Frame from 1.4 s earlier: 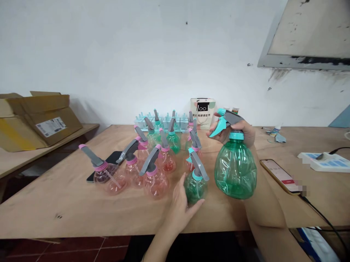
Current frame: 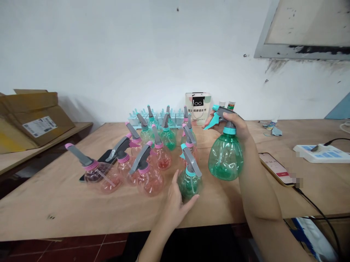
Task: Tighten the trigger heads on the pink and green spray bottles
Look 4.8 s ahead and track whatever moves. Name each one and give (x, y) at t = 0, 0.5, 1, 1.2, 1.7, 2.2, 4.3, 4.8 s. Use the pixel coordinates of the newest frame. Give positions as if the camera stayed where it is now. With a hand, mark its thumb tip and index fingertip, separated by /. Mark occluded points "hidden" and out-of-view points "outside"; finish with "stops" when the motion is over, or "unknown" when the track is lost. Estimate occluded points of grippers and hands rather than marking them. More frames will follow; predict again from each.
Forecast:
pale green spray bottle: (190, 180) (189, 180) (190, 180) (190, 180) (191, 180) (188, 185) (195, 194) (193, 191)
green spray bottle: (226, 151) (233, 136) (220, 127) stops
right hand: (223, 112)/(210, 113) (234, 110)/(238, 111) (221, 115)/(223, 113) (220, 114)/(223, 113) (226, 131)/(234, 119) unknown

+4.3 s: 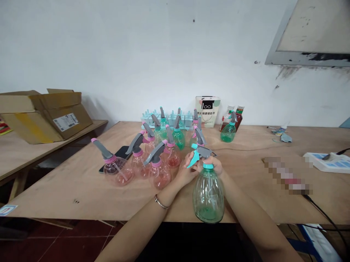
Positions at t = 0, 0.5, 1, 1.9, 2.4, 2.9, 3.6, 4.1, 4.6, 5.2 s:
pale green spray bottle: (208, 189) (206, 186) (206, 183) (203, 186) (238, 152) (237, 147) (235, 141) stops
pink spray bottle: (199, 140) (199, 140) (199, 140) (199, 140) (199, 140) (199, 140) (199, 140) (193, 157) (191, 155) (201, 160)
pink spray bottle: (160, 172) (160, 172) (156, 163) (154, 161) stops
right hand: (204, 162)/(194, 158) (208, 159)/(199, 153) (205, 159)/(197, 153) (200, 163)/(192, 157) (245, 135)/(246, 133) unknown

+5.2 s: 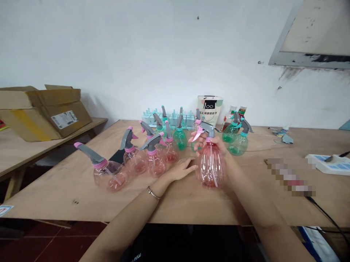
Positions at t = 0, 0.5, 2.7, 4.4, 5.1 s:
pink spray bottle: (211, 162) (202, 163) (200, 157) (252, 158) (252, 158)
left hand: (198, 166)/(198, 159) (198, 167)/(200, 159) (199, 173)/(201, 157) stops
right hand: (207, 140)/(194, 139) (199, 146)/(187, 140) (193, 148)/(188, 147) (211, 138)/(218, 130) (196, 136)/(195, 127)

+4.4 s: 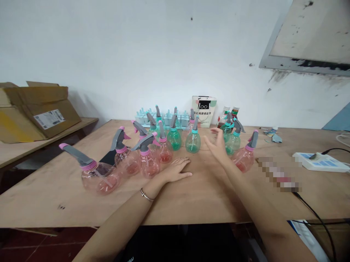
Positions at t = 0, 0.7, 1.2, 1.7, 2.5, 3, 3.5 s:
ribbed green spray bottle: (193, 140) (194, 146) (194, 162) (193, 178) (192, 181) stops
right hand: (205, 138)/(212, 131) (190, 136)/(190, 127) (198, 143)/(188, 134) (196, 161)/(187, 151) (194, 163)/(185, 154) (197, 162)/(189, 153) (198, 162)/(185, 147)

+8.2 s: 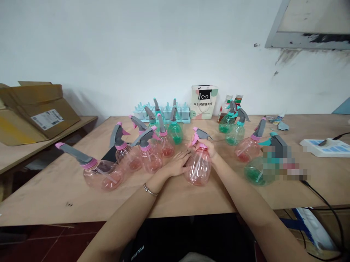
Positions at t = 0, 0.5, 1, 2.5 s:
pink spray bottle: (199, 163) (198, 163) (198, 156) (215, 123)
right hand: (199, 139)/(195, 139) (198, 141)/(195, 141) (199, 136)/(199, 135) (212, 115)/(220, 108)

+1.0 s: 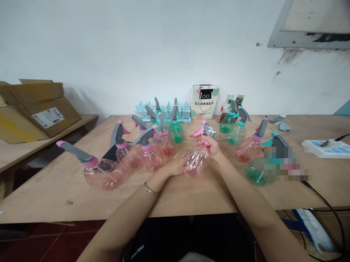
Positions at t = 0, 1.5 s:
pink spray bottle: (199, 156) (215, 124)
right hand: (200, 136)/(199, 135) (213, 115)/(221, 108)

